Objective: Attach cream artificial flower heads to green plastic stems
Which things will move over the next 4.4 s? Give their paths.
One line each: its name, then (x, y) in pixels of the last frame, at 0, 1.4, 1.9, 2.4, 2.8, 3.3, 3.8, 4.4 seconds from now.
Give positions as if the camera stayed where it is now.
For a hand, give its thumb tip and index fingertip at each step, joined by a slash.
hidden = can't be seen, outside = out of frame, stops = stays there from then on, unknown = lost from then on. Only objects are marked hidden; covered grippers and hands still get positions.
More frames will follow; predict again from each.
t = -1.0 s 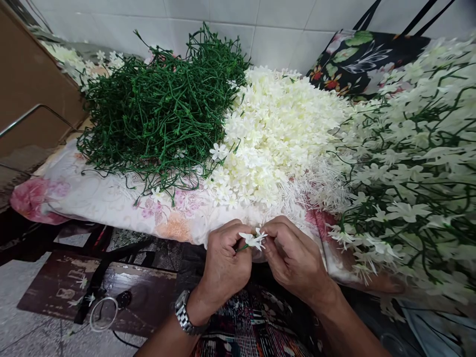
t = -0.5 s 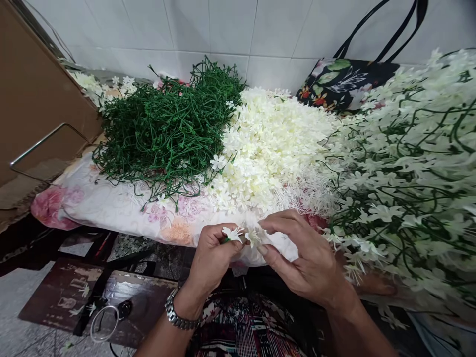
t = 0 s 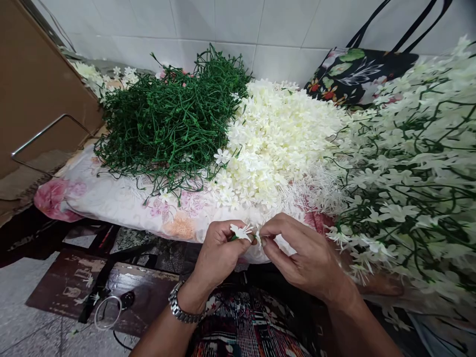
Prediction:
thin white plastic stamen: hidden hidden hidden (263, 224) (266, 224) (268, 229) (280, 228) (275, 232)
left hand: (253, 242)/(252, 249) (257, 225)/(261, 235) (253, 221)/(260, 235) (255, 223)/(264, 230) (249, 222)/(259, 220) (255, 229)/(263, 239) (222, 198)/(231, 202) (216, 197)/(225, 194)

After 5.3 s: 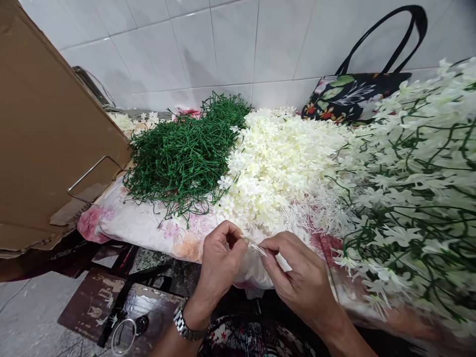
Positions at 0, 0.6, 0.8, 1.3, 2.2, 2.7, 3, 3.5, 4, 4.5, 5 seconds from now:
forked green plastic stem: hidden hidden hidden hidden hidden hidden hidden (196, 227) (219, 246) (225, 247) (239, 262)
cream flower head: (248, 243) (258, 251) (260, 250) (262, 253) (253, 256) (260, 247) (258, 245) (258, 245) (261, 245) (262, 245) (253, 265)
thin white plastic stamen: (258, 249) (266, 251) (268, 254) (269, 257) hidden hidden hidden hidden hidden hidden hidden
left hand: (243, 240)/(240, 244) (251, 251)/(255, 259) (252, 255)/(258, 264) (255, 258)/(260, 259) (244, 257)/(248, 266) (209, 240)/(222, 240) (184, 216)/(194, 219) (186, 230)/(201, 230) (209, 248)/(218, 246) (215, 235)/(225, 241) (240, 259)/(244, 268)
right hand: (270, 248)/(263, 255) (271, 248)/(265, 255) (273, 251)/(267, 258) (273, 254)/(268, 261) (258, 264)/(249, 243) (262, 252)/(260, 251) (263, 250)/(260, 248) (265, 247)/(260, 247) (267, 248)/(261, 246) (268, 246)/(264, 248) (263, 266)/(255, 269)

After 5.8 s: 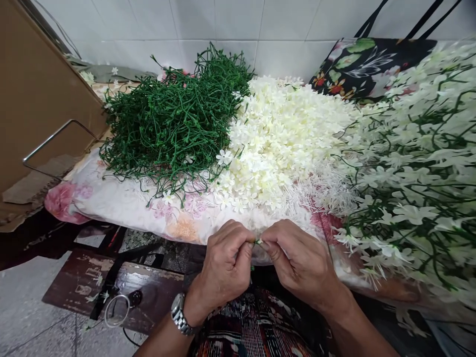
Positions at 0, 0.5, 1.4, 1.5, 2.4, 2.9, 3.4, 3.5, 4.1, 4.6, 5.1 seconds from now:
forked green plastic stem: (254, 242) (253, 237) (256, 237) (257, 236) (253, 235) (255, 241) (255, 235) (253, 235) (240, 235) (230, 253) (229, 225)
cream flower head: (260, 241) (258, 238) (263, 239) (263, 238) (258, 237) (261, 241) (260, 238) (258, 236) (235, 248) (215, 257) (206, 233)
left hand: (246, 241)/(256, 255) (246, 238)/(254, 250) (249, 237)/(257, 247) (249, 235)/(257, 246) (247, 235)/(255, 245) (248, 240)/(258, 247) (249, 234)/(257, 244) (248, 234)/(257, 244) (235, 231)/(240, 230) (246, 251)/(245, 254) (234, 223)/(230, 231)
right hand: (268, 241)/(264, 250) (265, 237)/(260, 246) (271, 238)/(265, 243) (271, 236)/(264, 242) (270, 237)/(263, 242) (272, 244)/(267, 247) (269, 235)/(263, 241) (266, 234)/(262, 241) (264, 258)/(256, 253) (255, 261)/(238, 257) (298, 230)/(282, 234)

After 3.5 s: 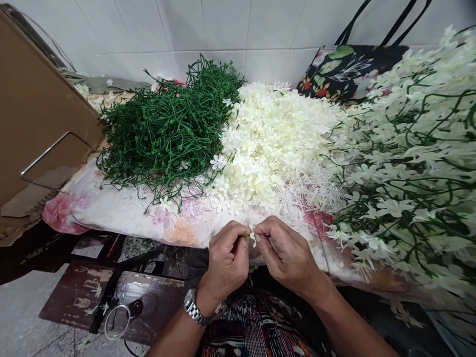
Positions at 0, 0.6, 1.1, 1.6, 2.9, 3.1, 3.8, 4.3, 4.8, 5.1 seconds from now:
forked green plastic stem: (248, 236) (236, 237) (226, 255) (225, 228) (223, 210) (213, 206) (220, 223) (219, 228) (225, 228) (230, 229)
cream flower head: (253, 237) (231, 249) (212, 260) (203, 237) (214, 206) (200, 208) (207, 227) (206, 230) (213, 236) (217, 233)
cream flower head: hidden hidden hidden hidden hidden (240, 219) (244, 231) (244, 232) (254, 230) (253, 232)
thin white plastic stamen: hidden hidden hidden hidden (276, 221) (265, 228) (253, 235) (251, 234) hidden hidden
left hand: (244, 235)/(252, 244) (231, 233)/(235, 232) (242, 252)/(241, 255) (229, 226)/(226, 233) (233, 212)/(230, 213) (241, 216)/(230, 217) (247, 230)/(233, 231) (246, 229)/(236, 236) (242, 229)/(245, 231) (239, 228)/(247, 228)
right hand: (260, 235)/(256, 241) (259, 257)/(250, 253) (249, 261)/(234, 258) (291, 229)/(277, 234) (279, 222)/(275, 223) (269, 226)/(267, 230) (255, 234)/(248, 234) (246, 242)/(243, 220) (261, 231)/(258, 235) (260, 231)/(258, 235)

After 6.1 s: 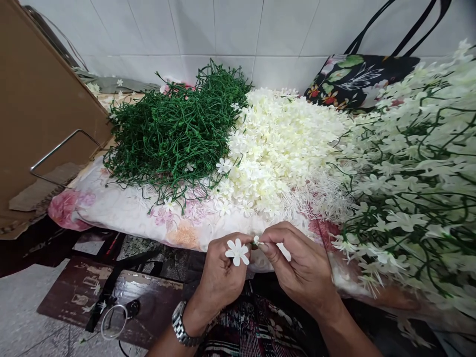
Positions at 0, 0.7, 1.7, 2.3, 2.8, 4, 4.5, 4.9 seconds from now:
cream flower head: (237, 252) (244, 248) (241, 255) (245, 253) (250, 256) (241, 255) (247, 261) (239, 247)
left hand: (247, 247)/(256, 260) (246, 247)/(249, 264) (246, 252)/(256, 259) (246, 250)/(258, 249) (245, 254)/(262, 252) (249, 248)/(260, 253) (253, 252)/(259, 261) (249, 246)/(256, 257)

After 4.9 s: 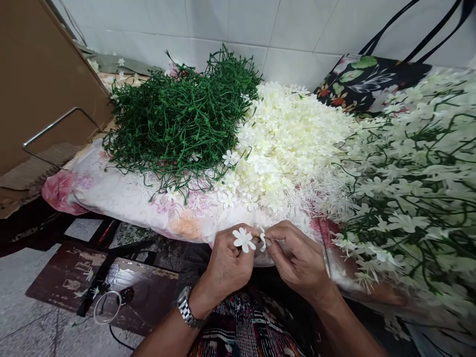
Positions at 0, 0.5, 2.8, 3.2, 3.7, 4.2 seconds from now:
cream flower head: (243, 239) (237, 264) hidden hidden hidden hidden
left hand: (253, 238)/(259, 249) (249, 243)/(260, 241) (252, 209)/(258, 227) (232, 224)/(242, 234) (226, 210)/(239, 206) (233, 211)/(240, 219)
right hand: (271, 238)/(266, 243) (276, 244)/(271, 244) (374, 250)/(356, 254) (305, 233)/(297, 244) (293, 230)/(284, 231) (259, 215)/(256, 225)

